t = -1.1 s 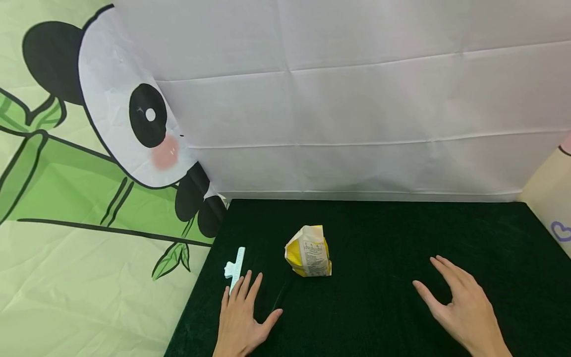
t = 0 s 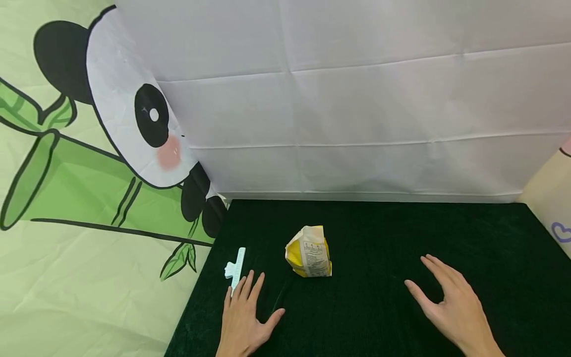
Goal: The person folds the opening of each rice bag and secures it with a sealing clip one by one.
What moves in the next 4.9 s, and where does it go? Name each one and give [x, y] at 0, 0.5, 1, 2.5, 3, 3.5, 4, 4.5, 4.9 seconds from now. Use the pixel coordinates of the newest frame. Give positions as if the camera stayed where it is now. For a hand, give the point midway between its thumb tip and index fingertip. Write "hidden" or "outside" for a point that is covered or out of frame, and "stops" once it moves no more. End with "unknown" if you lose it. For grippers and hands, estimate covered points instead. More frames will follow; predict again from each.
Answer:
right hand: [404, 266] [399, 266] [391, 265] [381, 262] [381, 261] [370, 267] [366, 267] [362, 265] [359, 263]

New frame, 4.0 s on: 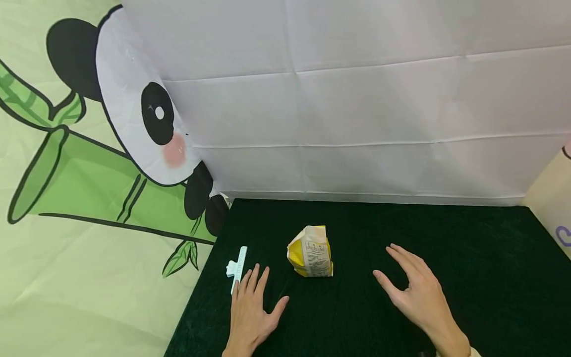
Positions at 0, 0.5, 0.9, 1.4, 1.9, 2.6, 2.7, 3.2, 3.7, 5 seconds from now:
right hand: [372, 258] [368, 257] [365, 255] [363, 255] [361, 254] [360, 242] [360, 240] [359, 240] [358, 239] [338, 249]

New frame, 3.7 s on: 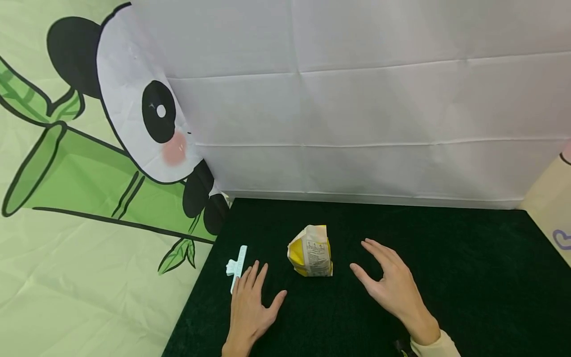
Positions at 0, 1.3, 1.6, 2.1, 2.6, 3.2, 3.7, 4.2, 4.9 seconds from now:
right hand: [348, 252] [326, 262] [321, 262] [319, 258] [327, 252] [333, 245] [330, 245] [322, 248] [313, 256]

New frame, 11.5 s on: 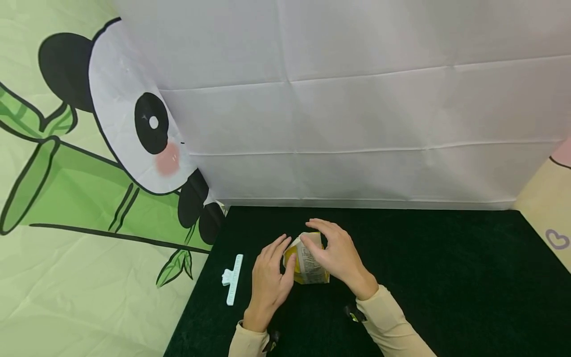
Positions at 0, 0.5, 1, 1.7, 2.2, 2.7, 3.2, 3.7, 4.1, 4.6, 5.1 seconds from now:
right hand: [297, 231] [296, 231] [294, 234] [293, 235] [294, 236] [293, 238] [291, 239] [291, 239] [290, 239] stops

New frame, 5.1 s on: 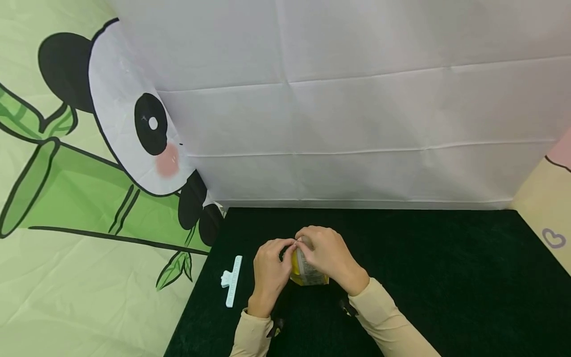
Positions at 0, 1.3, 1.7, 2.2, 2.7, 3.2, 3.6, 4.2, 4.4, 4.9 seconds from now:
yellow and white rice bag: [305, 263] [302, 265] [302, 265] [301, 265] [300, 267] [298, 267] stops

